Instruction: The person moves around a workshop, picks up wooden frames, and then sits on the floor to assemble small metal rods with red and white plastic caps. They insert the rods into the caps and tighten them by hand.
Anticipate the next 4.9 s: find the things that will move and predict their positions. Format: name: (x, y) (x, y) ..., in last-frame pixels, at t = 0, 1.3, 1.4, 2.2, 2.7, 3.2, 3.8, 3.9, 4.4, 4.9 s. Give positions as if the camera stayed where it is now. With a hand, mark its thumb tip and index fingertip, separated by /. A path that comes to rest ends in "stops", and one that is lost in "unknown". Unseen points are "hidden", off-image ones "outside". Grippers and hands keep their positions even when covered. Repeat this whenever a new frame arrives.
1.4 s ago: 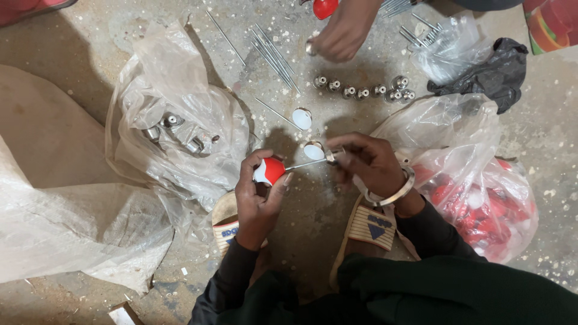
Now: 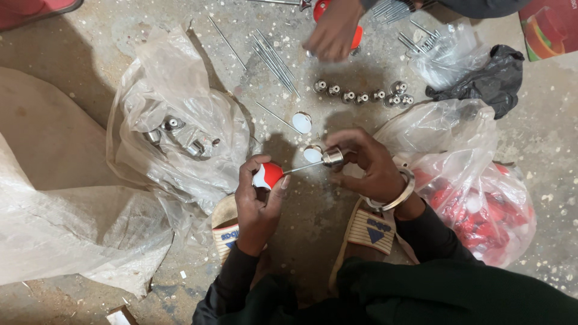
red and white plastic knob on a metal rod: (269, 175) (269, 178) (266, 178) (279, 180) (292, 189) (297, 190) (284, 186) (282, 185) (276, 189) (278, 191)
small chrome metal cap: (332, 156) (341, 158) (347, 155) (329, 162) (331, 172) (331, 171) (326, 172) (327, 174) (325, 179) (327, 181)
left hand: (286, 180)/(269, 160) (287, 183)/(268, 162) (285, 182)/(265, 161) (296, 184)/(276, 163) (309, 193)/(288, 167) (311, 193)/(293, 167) (302, 191)/(282, 168) (299, 191)/(280, 169) (293, 196)/(276, 173) (292, 198)/(276, 176)
right hand: (336, 173)/(335, 154) (340, 163)/(337, 151) (342, 165)/(340, 154) (338, 165)/(333, 151) (345, 169)/(332, 157) (346, 168)/(332, 157) (337, 174)/(329, 162) (335, 181)/(328, 166) (330, 190)/(324, 171) (331, 191)/(329, 171)

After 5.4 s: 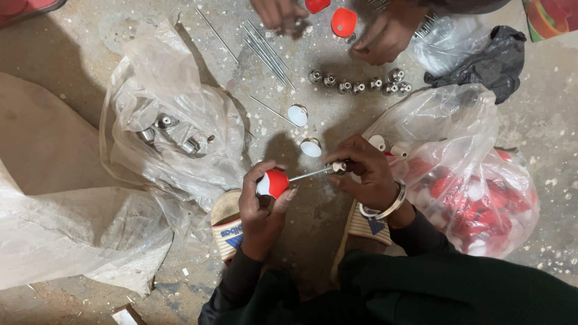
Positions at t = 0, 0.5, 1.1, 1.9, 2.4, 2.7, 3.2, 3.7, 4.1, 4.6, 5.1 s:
small chrome metal cap: (337, 167) (338, 167) (343, 168) (351, 167) (354, 168) (355, 171) (351, 173) (335, 151) (335, 140) stops
left hand: (293, 190)/(271, 165) (294, 192)/(273, 167) (299, 196)/(275, 165) (302, 193)/(272, 152) (299, 193)/(277, 162) (299, 194)/(279, 163) (289, 191)/(277, 164) (275, 185)/(261, 160) (297, 193)/(278, 163) (299, 194)/(282, 163) (294, 197)/(280, 162)
right hand: (330, 178)/(328, 159) (331, 176)/(330, 154) (333, 180)/(329, 160) (330, 174)/(330, 169) (335, 171)/(332, 169) (332, 169)/(333, 177) (333, 173)/(332, 172) (329, 158)/(326, 136) (320, 183)/(307, 164) (321, 186)/(303, 175) (314, 179)/(310, 171)

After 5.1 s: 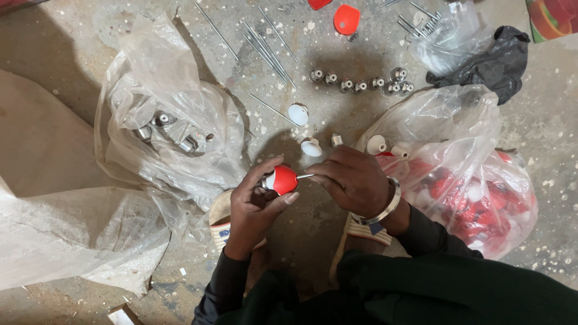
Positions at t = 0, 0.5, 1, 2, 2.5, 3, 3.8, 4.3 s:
red and white plastic knob on a metal rod: (282, 180) (290, 182) (297, 181) (304, 184) stops
left hand: (294, 198)/(280, 162) (288, 192)/(280, 160) (280, 183)/(279, 163) (293, 191)/(291, 175) (298, 192)/(293, 173) (301, 193)/(297, 171) stops
right hand: (315, 180)/(311, 172) (302, 199)/(296, 160) (302, 203)/(298, 156) (309, 206)/(301, 159) (307, 206)/(297, 161) (311, 202)/(298, 161) (308, 198)/(302, 160) (308, 197)/(301, 160)

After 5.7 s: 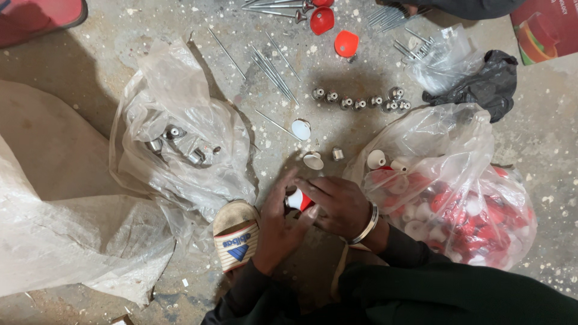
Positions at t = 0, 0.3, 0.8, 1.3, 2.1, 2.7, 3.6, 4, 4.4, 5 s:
red and white plastic knob on a metal rod: (300, 200) (292, 194) (273, 188) (276, 191) (285, 192) (287, 196) (286, 196) (288, 196) stops
small chrome metal cap: (338, 154) (338, 154) (337, 155) (343, 165) (339, 164) (328, 179) (327, 184) (329, 182) (330, 185) (331, 187)
left hand: (310, 206)/(295, 169) (300, 199)/(289, 172) (278, 190)/(272, 174) (284, 194)/(276, 177) (297, 199)/(284, 178) (300, 205)/(288, 181) (299, 208)/(286, 182) (301, 209)/(289, 183) stops
right hand: (308, 212)/(297, 180) (308, 208)/(305, 169) (337, 160)/(346, 138) (346, 163)/(340, 152) (346, 166)/(337, 150) (333, 189)/(328, 169) (335, 185)/(328, 175) (339, 189)/(327, 172) (340, 191)/(331, 168) (340, 189)/(331, 161)

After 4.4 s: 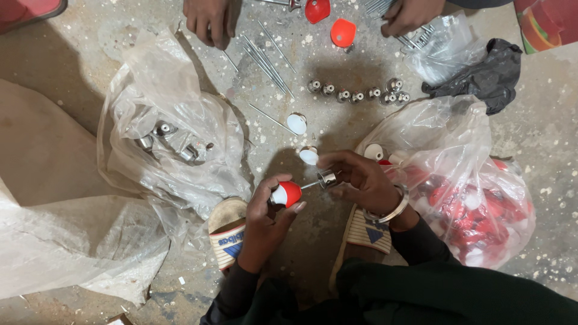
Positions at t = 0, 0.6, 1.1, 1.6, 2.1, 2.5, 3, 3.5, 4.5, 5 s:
right hand: (337, 186)/(328, 162) (337, 184)/(328, 155) (341, 175)/(326, 161) (338, 172)/(323, 173) (338, 185)/(330, 166) (337, 189)/(328, 176) (336, 178)/(327, 183) (335, 185)/(329, 180) (335, 172)/(325, 179) (331, 183)/(325, 177)

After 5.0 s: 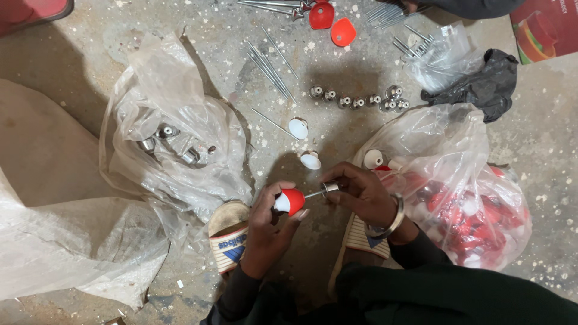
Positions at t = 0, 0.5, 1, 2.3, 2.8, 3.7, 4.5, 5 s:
left hand: (306, 212)/(292, 187) (303, 210)/(288, 185) (301, 209)/(287, 185) (300, 209)/(289, 185) (300, 206)/(287, 184) (298, 201)/(289, 181) stops

